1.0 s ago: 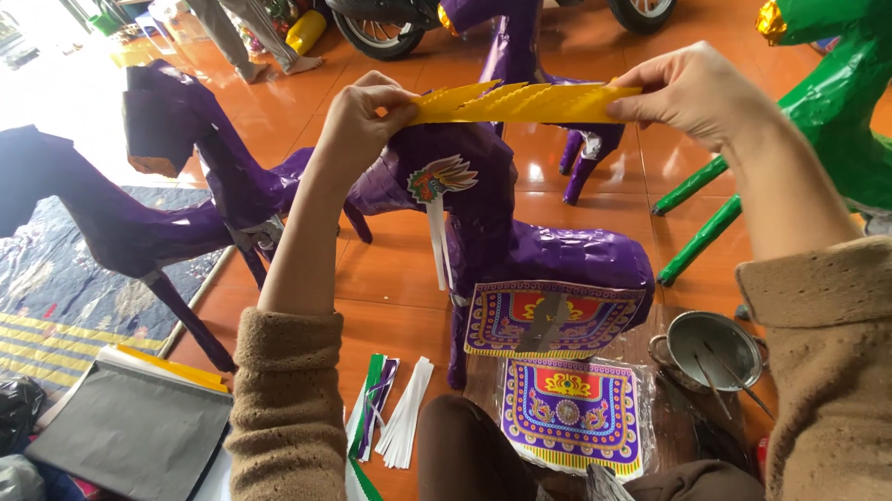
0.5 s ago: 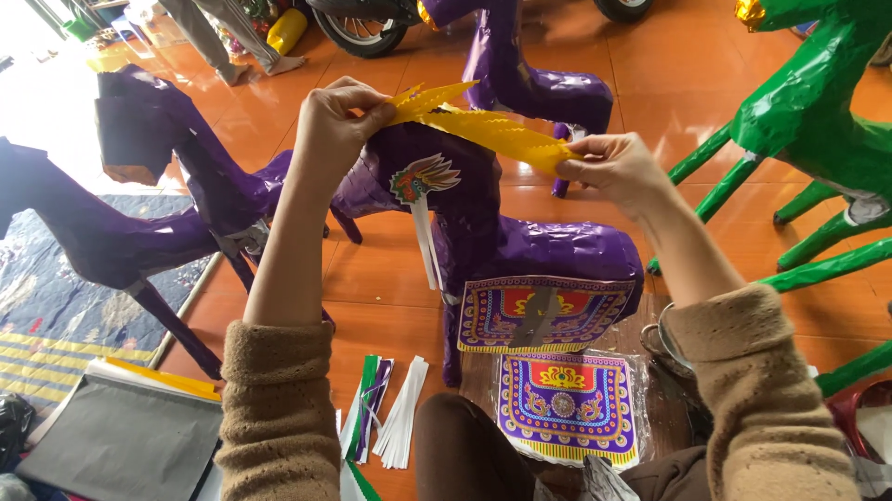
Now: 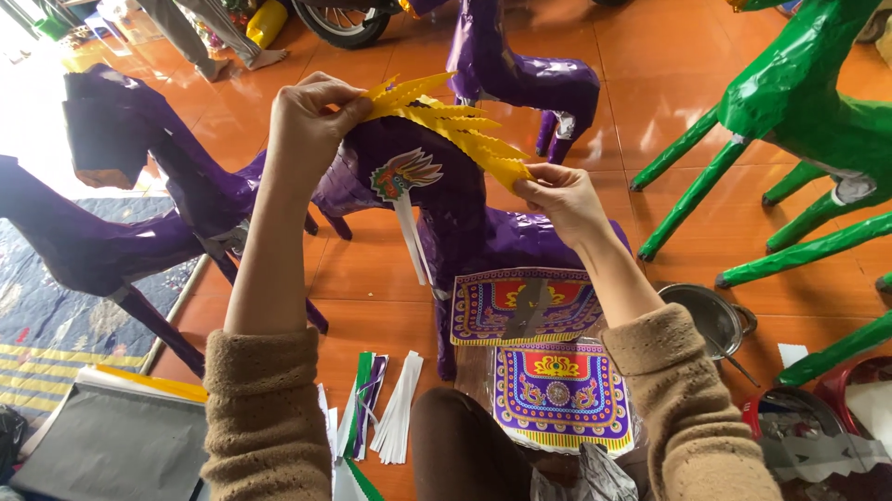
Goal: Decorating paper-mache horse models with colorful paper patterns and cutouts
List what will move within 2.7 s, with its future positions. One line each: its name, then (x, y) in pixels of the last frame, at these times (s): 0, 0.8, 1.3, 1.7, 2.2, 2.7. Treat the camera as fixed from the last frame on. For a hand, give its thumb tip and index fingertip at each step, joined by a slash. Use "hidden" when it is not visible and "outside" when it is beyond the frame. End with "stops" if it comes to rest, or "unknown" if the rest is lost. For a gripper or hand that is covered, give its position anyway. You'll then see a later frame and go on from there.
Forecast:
left hand: (372, 102)/(372, 99) (371, 103)/(369, 97) (371, 103)/(369, 97) (371, 104)/(370, 101) (366, 104)/(365, 92) (361, 104)/(358, 75)
right hand: (515, 184)/(514, 171) (486, 194)/(484, 185) (485, 202)/(483, 189) (486, 199)/(501, 162) (486, 201)/(494, 173) (485, 189)/(499, 155)

